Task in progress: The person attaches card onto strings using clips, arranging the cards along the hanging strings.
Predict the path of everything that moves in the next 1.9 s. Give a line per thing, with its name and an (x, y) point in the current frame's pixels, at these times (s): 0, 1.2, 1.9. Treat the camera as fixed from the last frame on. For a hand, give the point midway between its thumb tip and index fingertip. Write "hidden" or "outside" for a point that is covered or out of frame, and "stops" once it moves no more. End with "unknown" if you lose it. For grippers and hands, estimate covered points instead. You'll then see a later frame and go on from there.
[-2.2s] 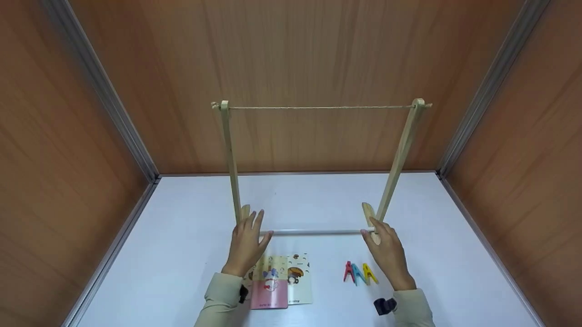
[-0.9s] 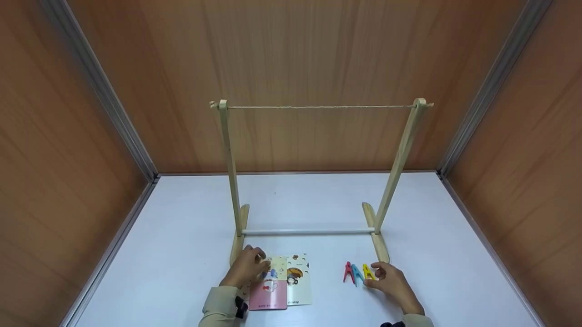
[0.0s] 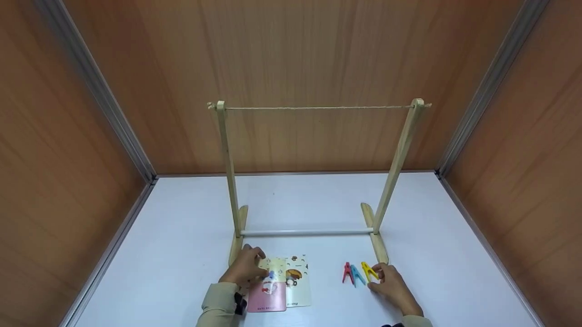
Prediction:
pink and yellow cartoon card: (267, 284) (271, 283) (279, 278)
left hand: (263, 267) (265, 258) (270, 248)
right hand: (367, 278) (373, 269) (372, 260)

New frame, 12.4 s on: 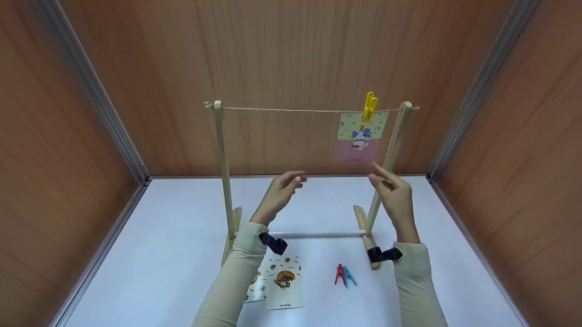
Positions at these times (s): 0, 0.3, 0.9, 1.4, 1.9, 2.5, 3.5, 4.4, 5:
left hand: (299, 176) (287, 203) (281, 240) (276, 252) (275, 257) stops
right hand: (368, 170) (365, 200) (355, 240) (349, 263) (346, 275) (343, 280) (343, 280) (347, 276) (354, 270)

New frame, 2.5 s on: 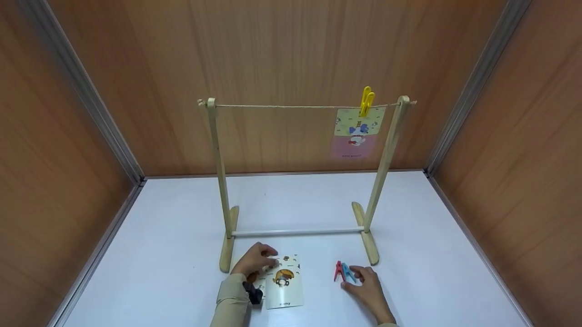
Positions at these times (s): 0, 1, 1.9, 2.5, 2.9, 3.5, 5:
white card with brown cartoon: (285, 281) (284, 282) (285, 280) (288, 278) (290, 275) (290, 267) (294, 227)
blue clothespin: (348, 272) (348, 272) (349, 270) (354, 264) (353, 264) (351, 263) (342, 235)
left hand: (274, 260) (273, 264) (272, 260) (274, 260) (277, 256) (277, 246) (277, 210)
right hand: (342, 277) (343, 277) (347, 273) (353, 267) (353, 264) (352, 259) (343, 232)

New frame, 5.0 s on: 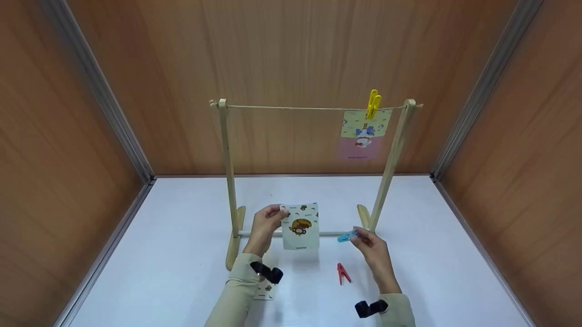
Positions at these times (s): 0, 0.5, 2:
white card with brown cartoon: (300, 226) (304, 205) (317, 162)
blue clothespin: (346, 236) (342, 215) (347, 155)
left hand: (283, 210) (287, 189) (299, 145)
right hand: (348, 233) (344, 213) (351, 150)

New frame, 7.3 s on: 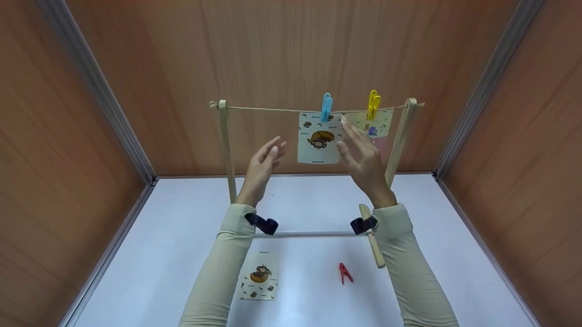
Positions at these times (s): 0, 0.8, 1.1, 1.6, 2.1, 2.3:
left hand: (275, 144) (258, 191) (254, 207) (251, 229) (252, 242) (254, 245)
right hand: (336, 134) (351, 186) (352, 205) (351, 229) (348, 248) (346, 253)

